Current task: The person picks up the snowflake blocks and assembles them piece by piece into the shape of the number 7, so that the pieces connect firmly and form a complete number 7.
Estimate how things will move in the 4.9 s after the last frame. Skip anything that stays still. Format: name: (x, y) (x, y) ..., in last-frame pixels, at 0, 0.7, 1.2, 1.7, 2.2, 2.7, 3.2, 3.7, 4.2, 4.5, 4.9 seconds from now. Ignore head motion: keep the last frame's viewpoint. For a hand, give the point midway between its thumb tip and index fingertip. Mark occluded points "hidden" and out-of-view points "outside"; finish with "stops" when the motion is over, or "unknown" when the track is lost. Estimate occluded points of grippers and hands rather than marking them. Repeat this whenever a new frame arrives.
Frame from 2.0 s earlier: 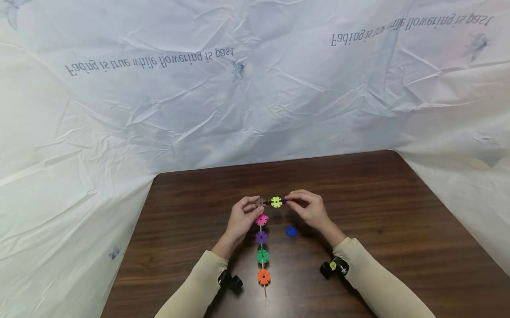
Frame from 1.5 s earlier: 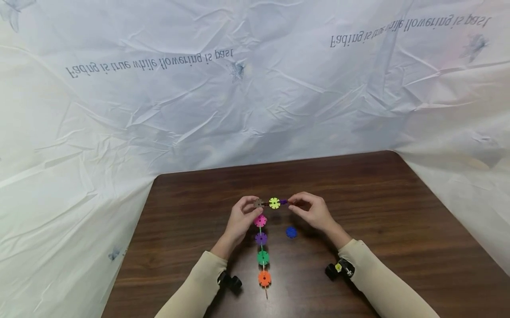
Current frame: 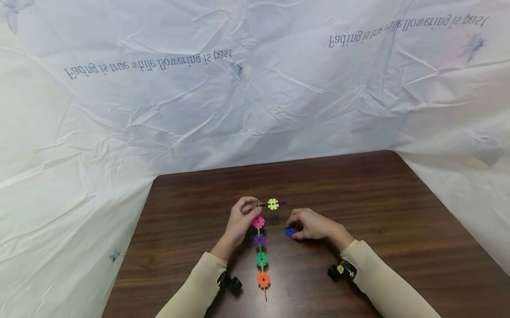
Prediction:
blue snowflake block: (291, 232) (290, 227) (292, 212) (291, 205) (290, 202) (290, 202) (287, 203) stops
right hand: (290, 235) (291, 225) (295, 211) (295, 204) (295, 200) (294, 200) (291, 201) stops

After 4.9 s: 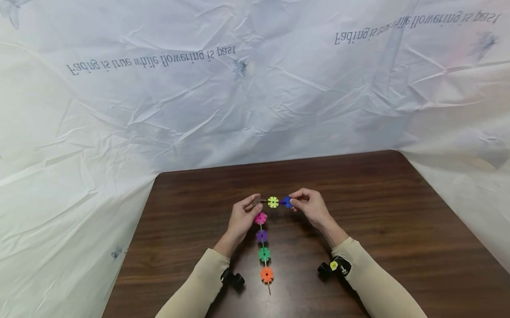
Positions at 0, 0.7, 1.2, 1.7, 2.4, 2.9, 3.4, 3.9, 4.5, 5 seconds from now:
left hand: (263, 201) (264, 202) (264, 205) (265, 204) (264, 204) (260, 204) (261, 204) (265, 206) (263, 208) (265, 211)

